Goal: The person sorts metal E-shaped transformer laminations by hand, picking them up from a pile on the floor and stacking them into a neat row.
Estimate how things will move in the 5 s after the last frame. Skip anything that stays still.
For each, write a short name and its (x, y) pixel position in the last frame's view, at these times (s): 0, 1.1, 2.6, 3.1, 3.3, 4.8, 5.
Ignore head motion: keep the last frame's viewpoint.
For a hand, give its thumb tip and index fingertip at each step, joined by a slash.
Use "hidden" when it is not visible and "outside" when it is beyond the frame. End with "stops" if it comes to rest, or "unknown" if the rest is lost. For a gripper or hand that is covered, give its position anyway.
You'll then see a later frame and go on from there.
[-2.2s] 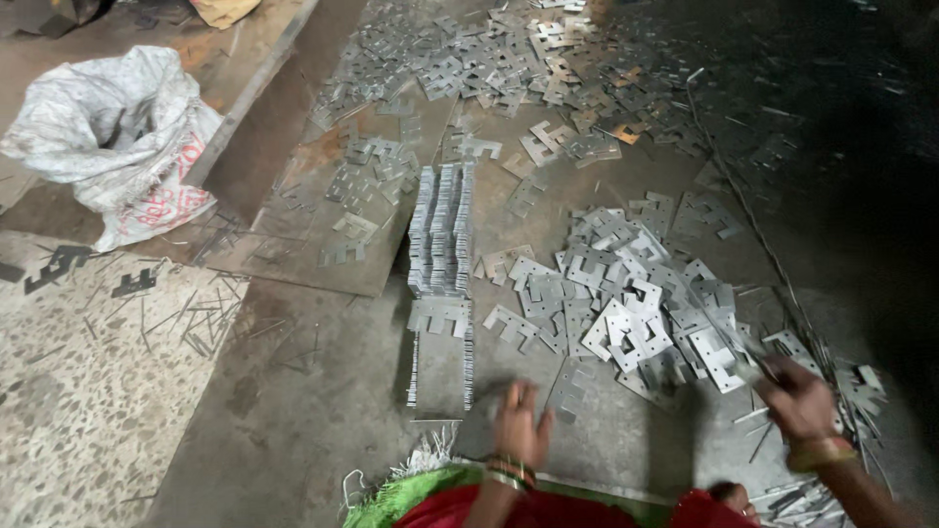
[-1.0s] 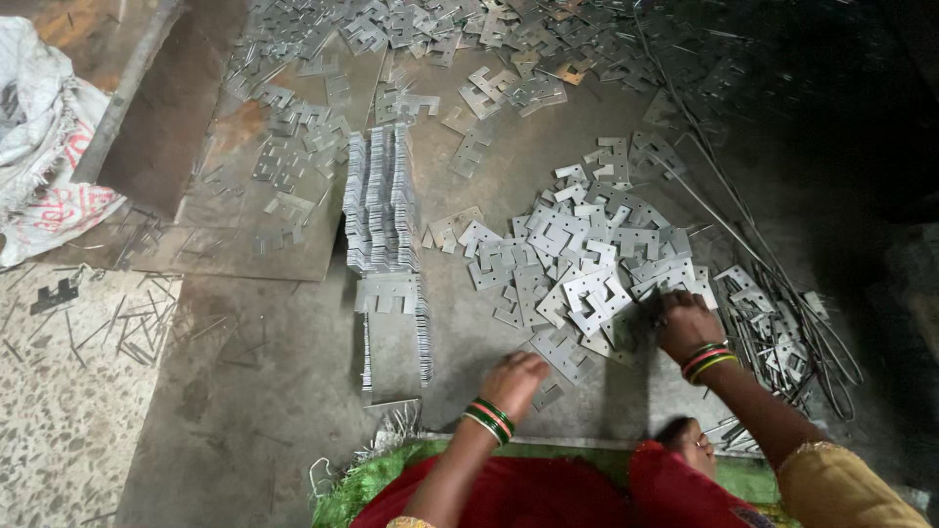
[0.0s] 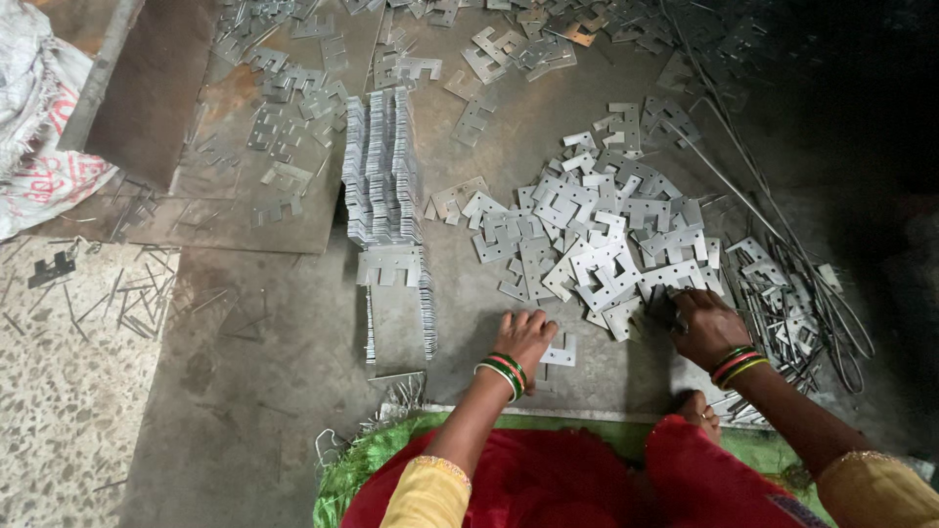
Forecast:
bunch of E-shaped laminations: (555, 349) (539, 389) (573, 355) (565, 348) (557, 353) (552, 350) (563, 349)
left hand: (530, 392)/(550, 329) (526, 402)/(521, 371) (575, 349)/(568, 328) (551, 338)/(560, 331) (539, 336)/(550, 333) (566, 355)/(541, 331) (517, 334)/(543, 326)
right hand: (674, 331)/(677, 295) (721, 294)/(714, 283) (700, 299)/(690, 266) (626, 300)/(609, 270) (627, 297)/(609, 271) (601, 328)/(608, 315) (588, 332)/(580, 315)

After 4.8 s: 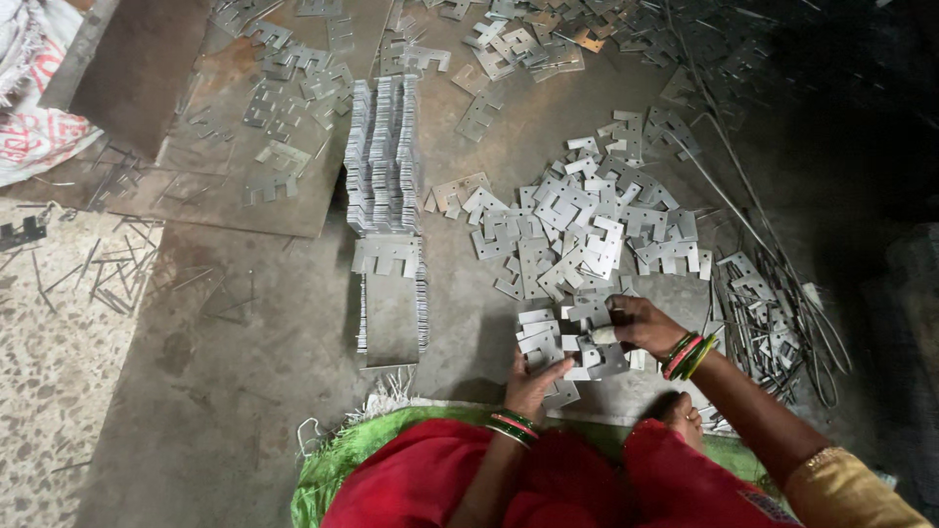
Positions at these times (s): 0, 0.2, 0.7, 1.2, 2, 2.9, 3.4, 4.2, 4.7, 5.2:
bunch of E-shaped laminations: (549, 356) (562, 356) (537, 359) (546, 364) (536, 370) (537, 372) (535, 372) (525, 371) stops
left hand: (563, 362)/(537, 336) (517, 338)/(541, 331) (498, 332)/(551, 339) (501, 338)/(550, 334) (495, 341)/(546, 345) stops
right hand: (599, 337)/(605, 325) (589, 341)/(581, 323) (638, 368)/(637, 329) (619, 350)/(618, 330) (630, 344)/(629, 314) (626, 332)/(603, 308) (592, 323)/(580, 305) (611, 273)/(625, 258) (624, 286)/(617, 267) (610, 291)/(597, 259)

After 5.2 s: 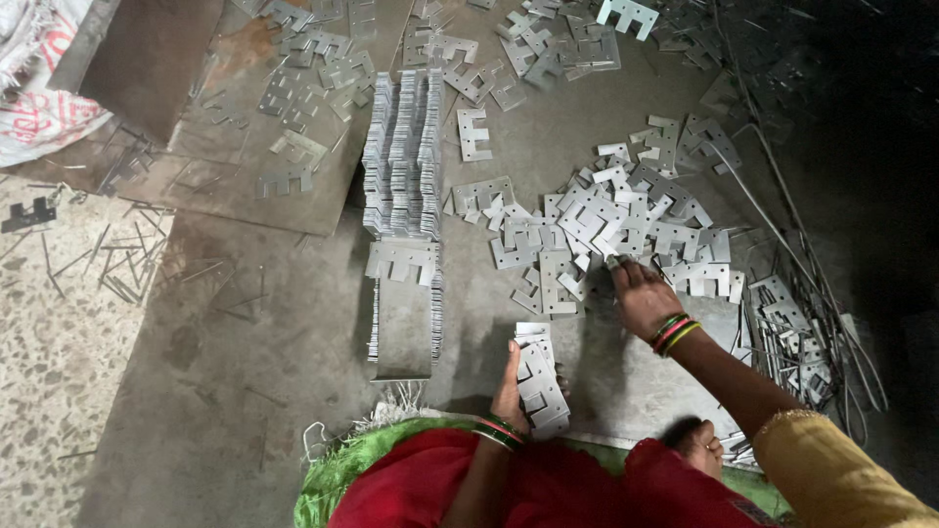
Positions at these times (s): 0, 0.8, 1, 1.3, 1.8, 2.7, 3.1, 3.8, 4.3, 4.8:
bunch of E-shaped laminations: (540, 378) (538, 375) (537, 375) (536, 376) (534, 378) (539, 377) (541, 386) (523, 381) (520, 388) (516, 384)
left hand: (507, 344)/(548, 354) (528, 349)/(543, 352) (525, 351)/(533, 347) (530, 355)/(539, 354) (527, 354)/(539, 355) (518, 353)/(538, 353) (512, 348)/(540, 352) (516, 352)/(526, 352) (489, 345)/(519, 348) (497, 351)/(528, 355)
right hand: (632, 297)/(620, 263) (633, 307)/(594, 279) (626, 315)/(613, 302) (605, 276)/(598, 246) (625, 313)/(611, 288) (622, 331)/(604, 296) (601, 347)/(585, 325) (570, 325)/(549, 298) (583, 328)/(568, 320) (625, 288)/(602, 285)

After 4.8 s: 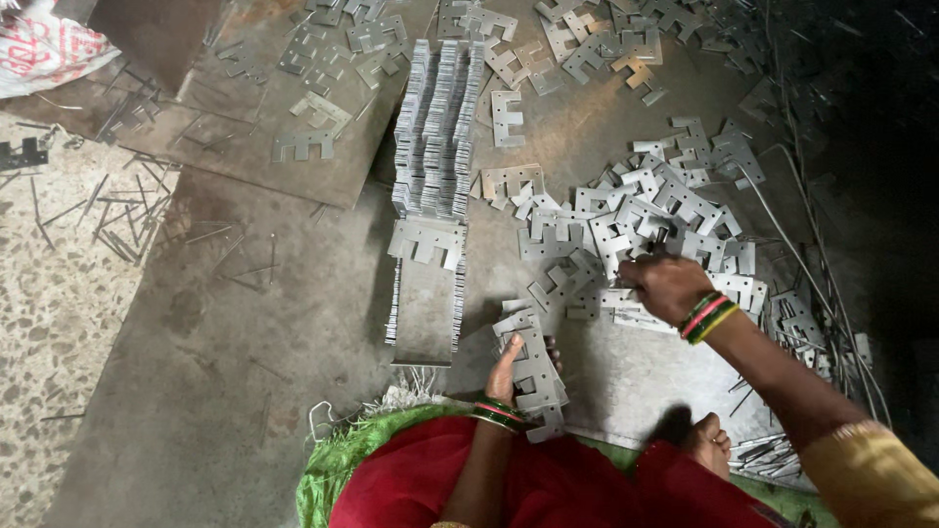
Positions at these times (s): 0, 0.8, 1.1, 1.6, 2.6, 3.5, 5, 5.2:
bunch of E-shaped laminations: (533, 370) (529, 372) (528, 370) (535, 369) (545, 364) (534, 348) stops
left hand: (516, 335)/(546, 341) (498, 331)/(522, 330) (514, 336)/(532, 337) (520, 335)/(544, 343) (527, 342)/(546, 343) (512, 339)/(532, 338) (512, 331)/(528, 331) (511, 330)/(528, 330)
right hand: (651, 282)/(627, 277) (591, 326)/(563, 308) (604, 330)/(580, 304) (612, 332)/(612, 297) (606, 332)/(594, 313) (566, 281)/(558, 260) (553, 234)/(558, 204) (551, 240)/(553, 211)

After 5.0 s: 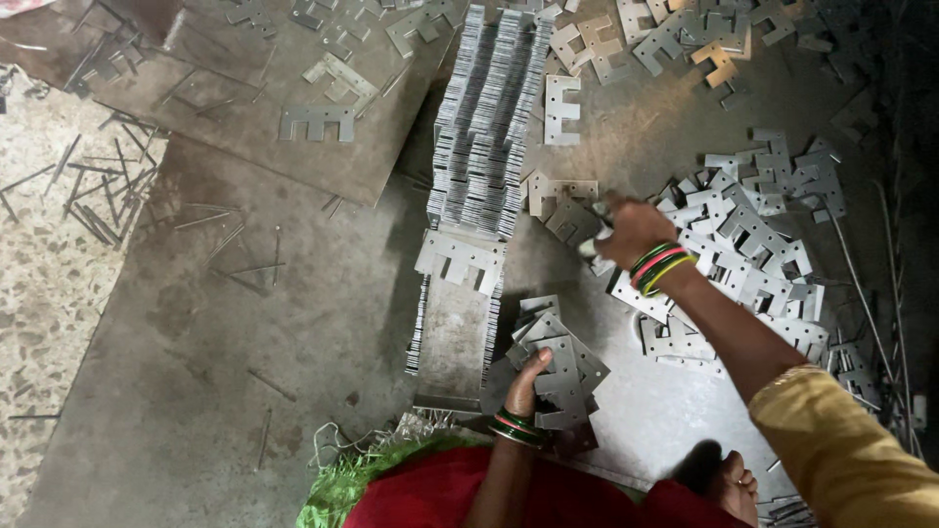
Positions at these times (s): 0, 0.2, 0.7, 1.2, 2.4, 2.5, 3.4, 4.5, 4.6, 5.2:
bunch of E-shaped laminations: (558, 370) (558, 372) (560, 372) (559, 371) (535, 323) (516, 324) (476, 338) stops
left hand: (543, 351)/(558, 349) (543, 351)/(558, 348) (545, 348)/(562, 349) (545, 349)/(562, 350) (562, 359)/(527, 273) (553, 369)/(531, 259) (403, 294)/(405, 283) (460, 390)/(440, 383) (475, 399)/(452, 398) (450, 391)/(410, 357)
right hand: (601, 245)/(611, 210) (596, 251)/(601, 217) (559, 217)/(569, 169) (555, 229)/(558, 204) (577, 373)/(611, 294) (542, 366)/(611, 294) (518, 369)/(526, 307) (516, 368)/(522, 305) (517, 368)/(523, 304) (513, 379)/(522, 301)

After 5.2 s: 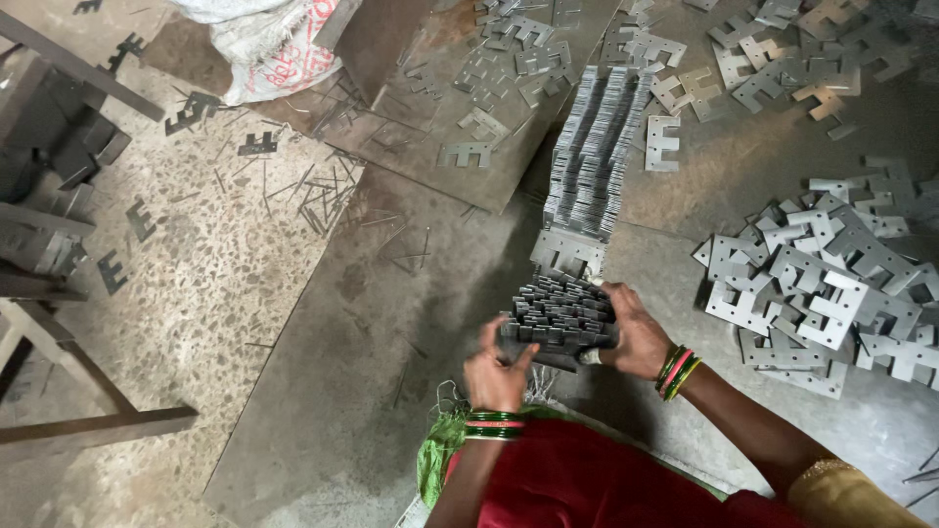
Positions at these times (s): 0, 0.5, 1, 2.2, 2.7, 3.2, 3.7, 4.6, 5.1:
bunch of E-shaped laminations: (559, 315) (554, 325) (558, 321) (551, 305) (570, 237) (562, 238) (570, 222) stops
single E-shaped lamination: (568, 252) (568, 252) (568, 252) (569, 246) (528, 192) hidden hidden hidden hidden
shiny E-shaped lamination: hidden hidden hidden hidden hidden hidden (812, 280) (790, 329) (664, 318)
left hand: (532, 350)/(502, 319) (500, 293)/(530, 280) (493, 290)/(521, 255) (546, 249)/(523, 222) (539, 191)/(526, 189) (514, 191)/(525, 180) (750, 301)/(746, 276) (736, 338)/(747, 345) (669, 320)/(657, 301)
right hand: (590, 354)/(601, 284) (579, 362)/(570, 304) (564, 348)/(596, 270) (563, 343)/(566, 286) (573, 275)/(608, 207) (557, 269)/(617, 202) (818, 288)/(869, 282) (804, 330)/(790, 317) (733, 312)/(734, 295)

